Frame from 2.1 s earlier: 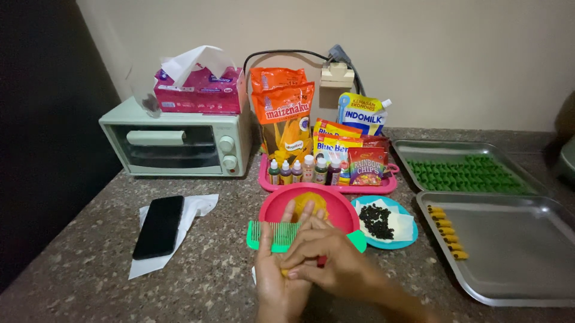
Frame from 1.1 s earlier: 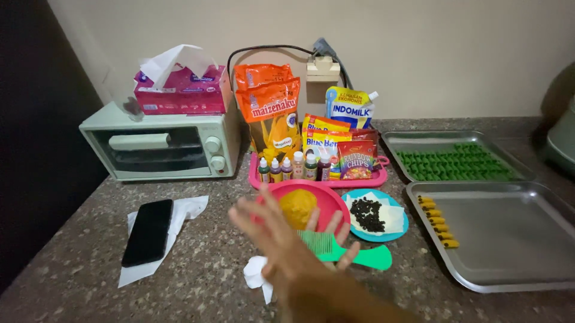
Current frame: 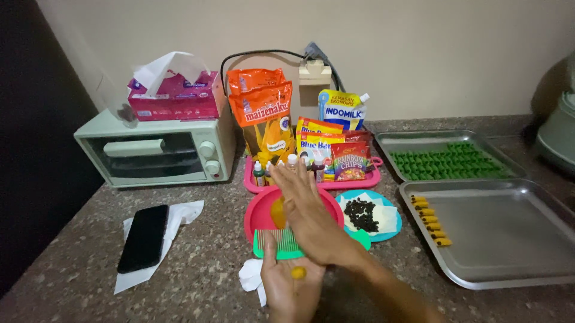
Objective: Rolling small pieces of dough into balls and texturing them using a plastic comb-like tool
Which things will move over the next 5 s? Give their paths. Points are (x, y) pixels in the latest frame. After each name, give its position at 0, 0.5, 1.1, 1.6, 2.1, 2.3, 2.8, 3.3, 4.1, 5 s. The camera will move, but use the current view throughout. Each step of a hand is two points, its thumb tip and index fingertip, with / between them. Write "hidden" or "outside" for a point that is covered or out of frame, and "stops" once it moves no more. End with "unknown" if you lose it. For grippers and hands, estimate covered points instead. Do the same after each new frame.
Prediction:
green plastic comb: (304, 244) (299, 236) (314, 245) (326, 255) (327, 253) (334, 260) (326, 252) (299, 237) (302, 225) (289, 227)
small yellow dough piece: (298, 273) hidden hidden hidden hidden hidden (311, 239) (293, 237) (278, 251) (276, 250)
left hand: (269, 231)/(298, 211) (247, 277)/(257, 215) (261, 230)/(288, 203) (286, 236)/(310, 205) (285, 234)/(310, 204) (298, 239)/(315, 213) (286, 233)/(308, 211) (266, 218)/(295, 206) (262, 204)/(297, 192) (252, 210)/(286, 197)
right hand: (286, 201)/(267, 168) (263, 247)/(237, 206) (255, 255)/(243, 218) (286, 208)/(277, 177) (285, 209)/(277, 181) (299, 196)/(293, 173) (310, 189)/(293, 172) (294, 238)/(285, 234) (276, 249)/(272, 244) (276, 254)/(271, 242)

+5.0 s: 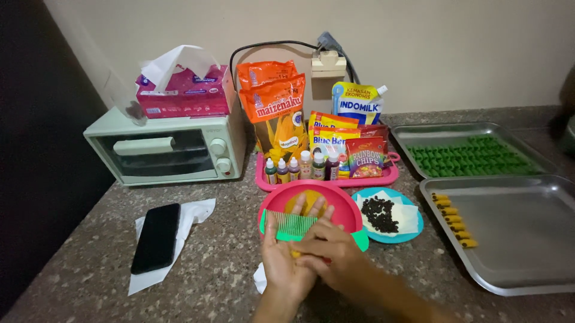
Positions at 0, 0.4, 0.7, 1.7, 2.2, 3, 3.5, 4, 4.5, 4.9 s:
green plastic comb: (308, 230) (305, 227) (306, 231) (314, 240) (316, 240) (317, 239) (349, 253) (326, 246) (303, 233) (322, 245)
small yellow dough piece: (296, 254) (295, 255) (297, 258) (302, 271) (303, 272) (311, 269) (314, 271) stops
left hand: (269, 212)/(303, 198) (264, 213)/(300, 194) (268, 215)/(302, 199) (274, 222)/(310, 206) (277, 223)/(311, 207) (281, 222)/(313, 207) (297, 236)/(316, 206) (278, 227)/(310, 201) (253, 248)/(279, 198) (274, 280)/(258, 222)
right hand: (296, 258)/(290, 245) (294, 256)/(289, 248) (299, 255)/(286, 252) (303, 280)/(297, 265) (303, 278)/(291, 257) (312, 256)/(297, 235) (279, 250)/(255, 198) (293, 223)/(278, 179) outside/(247, 248) (250, 275)/(241, 226)

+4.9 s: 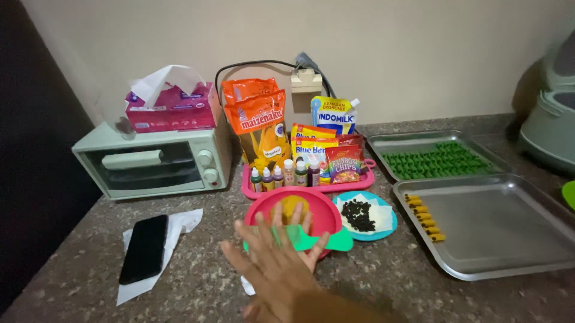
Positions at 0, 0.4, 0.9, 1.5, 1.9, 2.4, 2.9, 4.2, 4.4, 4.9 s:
green plastic comb: (301, 240) (304, 242) (309, 247) (308, 243) (315, 251) (323, 262) (309, 246) (321, 262) (324, 263) (314, 249)
small yellow dough piece: (296, 271) (296, 272) (296, 273) (301, 264) (304, 259) (307, 251) (284, 241) (303, 249) (309, 249) (294, 239)
left hand: (257, 273)/(241, 223) (262, 230)/(288, 214) (264, 231)/(290, 210) (252, 232)/(278, 219) (265, 234)/(296, 204) (288, 237)/(309, 209) (264, 229)/(290, 212) (290, 237)/(310, 208) (298, 239)/(316, 215) (277, 229)/(304, 209)
right hand: (234, 269)/(224, 225) (281, 222)/(280, 225) (281, 214)/(273, 197) (269, 244)/(263, 215) (274, 218)/(268, 188) (293, 195)/(286, 174) (284, 232)/(281, 219) (291, 194)/(282, 188) (296, 192)/(288, 190) (299, 249)/(294, 230)

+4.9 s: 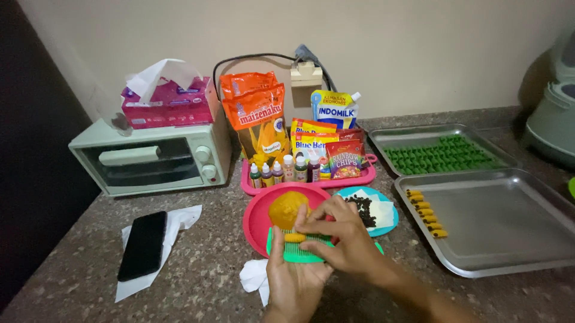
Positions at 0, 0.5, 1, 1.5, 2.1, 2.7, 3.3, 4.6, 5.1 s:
green plastic comb: (314, 249) (326, 253) (341, 259) (340, 257) (334, 262) (325, 259) (342, 259) stops
small yellow dough piece: (295, 238) (299, 240) (314, 242) stops
left hand: (277, 228)/(305, 207) (283, 229)/(312, 212) (302, 229)/(335, 221) (300, 227)/(335, 218) (304, 229)/(332, 220) (302, 232)/(324, 226) (302, 228)/(338, 224) stops
right hand: (300, 249)/(294, 229) (323, 212)/(317, 209) (380, 210)/(378, 213) (381, 211)/(378, 215) (317, 235)/(314, 237) (313, 241)/(309, 239) (386, 212)/(382, 221) (381, 217)/(377, 222) (381, 209)/(373, 213)

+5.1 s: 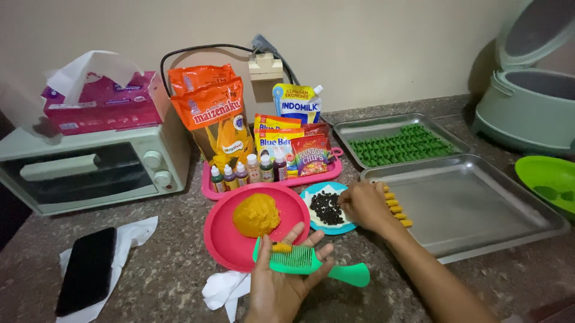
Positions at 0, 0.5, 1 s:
green plastic comb: (308, 263) (308, 263) (295, 259)
left hand: (265, 235)/(304, 225) (264, 234)/(303, 224) (266, 236)/(290, 230)
right hand: (348, 203)/(341, 208) (318, 205)/(319, 207) (279, 244)/(281, 248)

